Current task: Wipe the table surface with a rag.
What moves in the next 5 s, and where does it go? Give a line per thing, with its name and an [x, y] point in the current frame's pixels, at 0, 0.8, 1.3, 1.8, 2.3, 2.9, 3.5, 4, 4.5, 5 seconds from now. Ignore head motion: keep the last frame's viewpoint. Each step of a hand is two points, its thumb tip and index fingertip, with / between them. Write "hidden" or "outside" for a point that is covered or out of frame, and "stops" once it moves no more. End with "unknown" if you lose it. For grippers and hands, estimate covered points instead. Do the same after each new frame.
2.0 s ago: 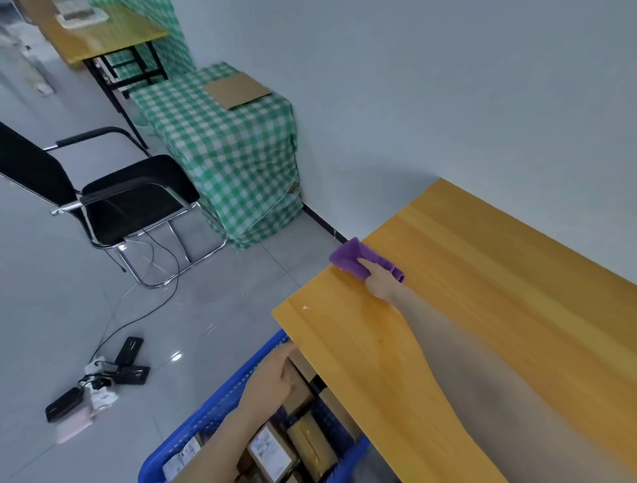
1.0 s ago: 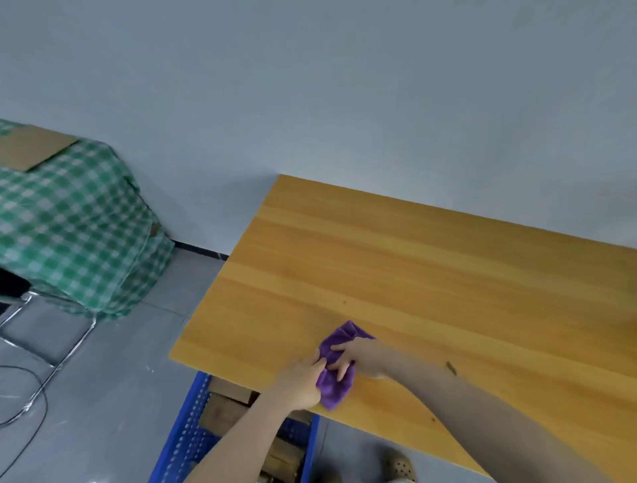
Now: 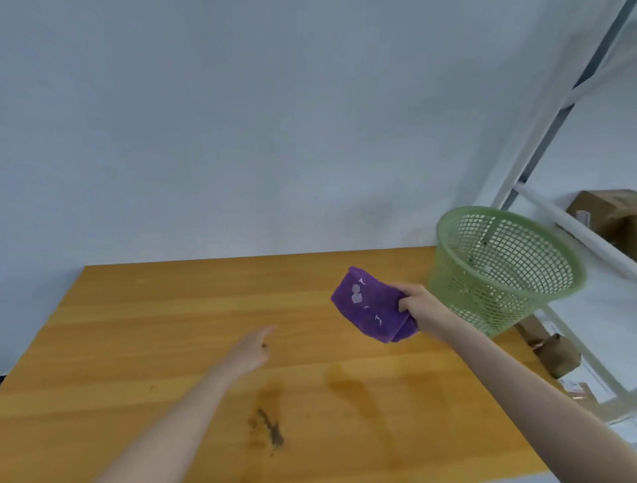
purple rag: [372, 306] [519, 270] [508, 248] [527, 246] [525, 248] [529, 254] [530, 256] [552, 247] [564, 257] [513, 290]
green mesh wastebasket: [501, 271] [501, 271] [501, 271] [501, 271] [501, 271] [501, 271] [501, 271] [501, 271] [475, 275] [435, 300]
left hand: [266, 342]/[277, 323] [362, 287]/[374, 279] [476, 212]/[480, 207] [497, 236]/[499, 238] [510, 234]/[508, 226] [493, 240]/[484, 244] [522, 237]/[522, 236] [488, 243]/[476, 249] [450, 266]/[449, 263] [396, 296]/[399, 290]
right hand: [408, 313]/[376, 298] [540, 253]/[512, 247] [542, 246]/[543, 238] [556, 248]/[529, 229] [554, 249]/[527, 230] [564, 254]/[532, 238] [555, 249]/[525, 247] [594, 249]/[564, 232] [600, 275]/[580, 256] [563, 281]/[522, 261]

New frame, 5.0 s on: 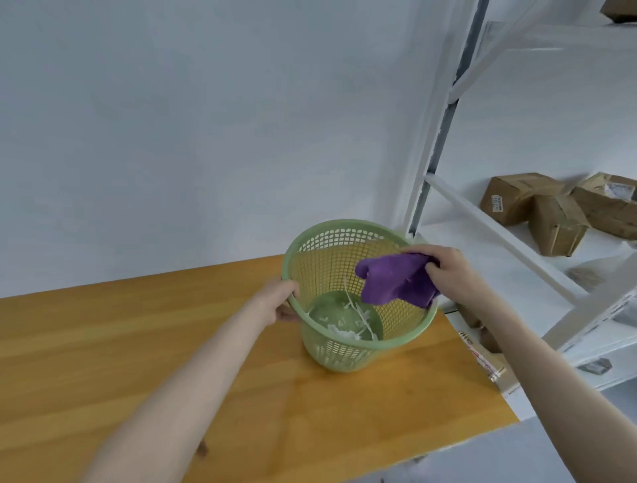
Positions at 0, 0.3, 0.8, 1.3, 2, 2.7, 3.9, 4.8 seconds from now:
purple rag: [397, 279] [370, 321] outside outside [239, 420] [194, 410] outside outside
green mesh wastebasket: [354, 296] [305, 386] outside outside outside outside outside outside
left hand: [295, 298]/[298, 291] [210, 387]/[217, 375] outside outside outside outside outside outside
right hand: [436, 265]/[402, 251] [414, 327]/[392, 302] outside outside [244, 442]/[241, 406] [197, 425]/[183, 410] outside outside

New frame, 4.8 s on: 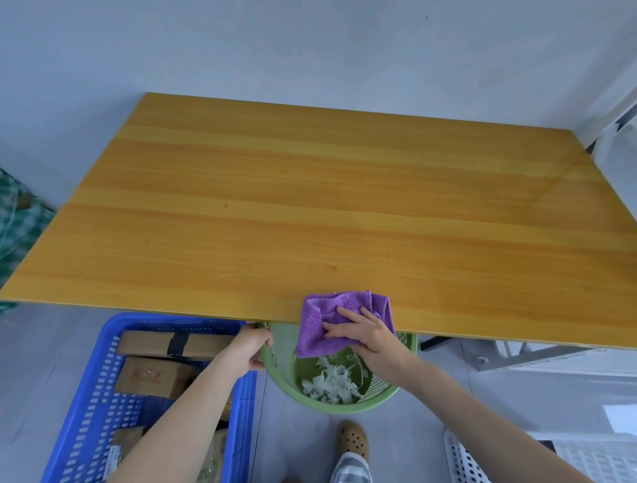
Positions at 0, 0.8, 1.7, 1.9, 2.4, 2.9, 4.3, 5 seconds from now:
purple rag: [340, 321] [337, 383] [355, 375] [392, 358] [439, 248] [337, 217] [321, 359] [353, 203]
green mesh wastebasket: [336, 368] [336, 370] [345, 376] [333, 372] [337, 372] [333, 375] [303, 376] [292, 371]
left hand: [268, 346]/[274, 335] [265, 353]/[272, 345] [274, 356]/[285, 346] [267, 356]/[278, 346] [266, 356]/[275, 347] [261, 358]/[269, 349] [234, 365]/[246, 353] [220, 368]/[229, 352]
right hand: [355, 339]/[323, 329] [361, 388]/[337, 378] [371, 365]/[353, 362] [414, 335]/[381, 335] [426, 269]/[430, 246] [345, 227]/[333, 212] [341, 336]/[310, 334] [344, 220]/[351, 200]

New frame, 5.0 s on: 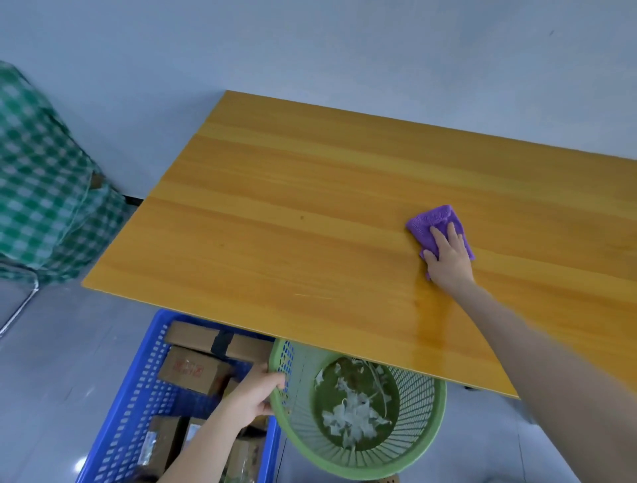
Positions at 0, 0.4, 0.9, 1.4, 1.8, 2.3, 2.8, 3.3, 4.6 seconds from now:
purple rag: [438, 231] [333, 221] [296, 322] [342, 294] [392, 381] outside [633, 296] [569, 359] outside
green mesh wastebasket: [356, 408] [347, 404] [334, 403] [337, 412] [358, 426] [474, 441] [527, 439] [518, 455] outside
left hand: [280, 390]/[290, 375] [271, 385]/[281, 371] [260, 391]/[271, 377] [263, 400]/[273, 385] [282, 413]/[294, 399] [395, 410]/[405, 404] [450, 410]/[452, 401] [440, 415]/[444, 409] [487, 425]/[488, 419]
right hand: [426, 249]/[434, 227] [349, 244]/[330, 223] [330, 328]/[297, 327] [363, 322]/[332, 293] [423, 386]/[384, 367] outside outside/[623, 288] [594, 372]/[566, 358] outside

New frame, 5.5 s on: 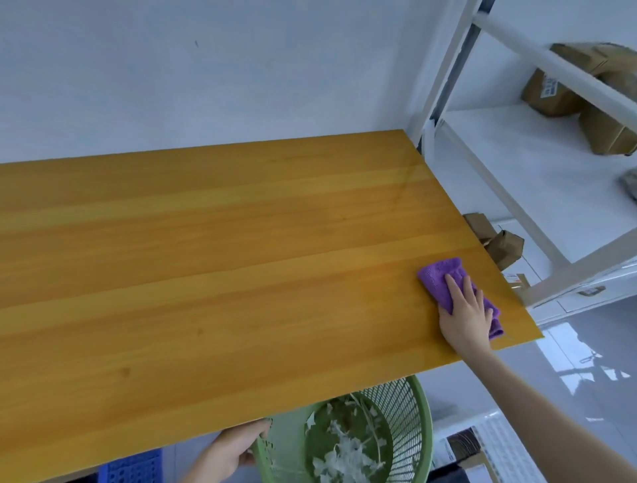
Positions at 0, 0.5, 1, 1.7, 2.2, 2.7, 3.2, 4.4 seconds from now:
purple rag: [454, 290] hidden hidden [201, 360] [215, 482] outside outside outside
green mesh wastebasket: [344, 438] hidden hidden outside outside outside outside [346, 432]

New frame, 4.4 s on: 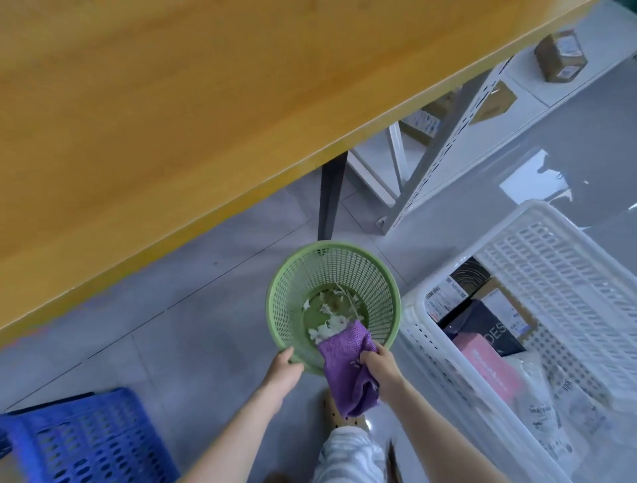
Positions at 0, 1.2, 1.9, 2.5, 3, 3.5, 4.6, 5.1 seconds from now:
purple rag: [349, 368] [283, 462] hidden hidden hidden hidden hidden hidden
green mesh wastebasket: [333, 306] [347, 280] stops
left hand: [298, 365]/[292, 346] outside/[245, 478] unknown
right hand: [363, 364]/[354, 351] [304, 457]/[284, 413] unknown

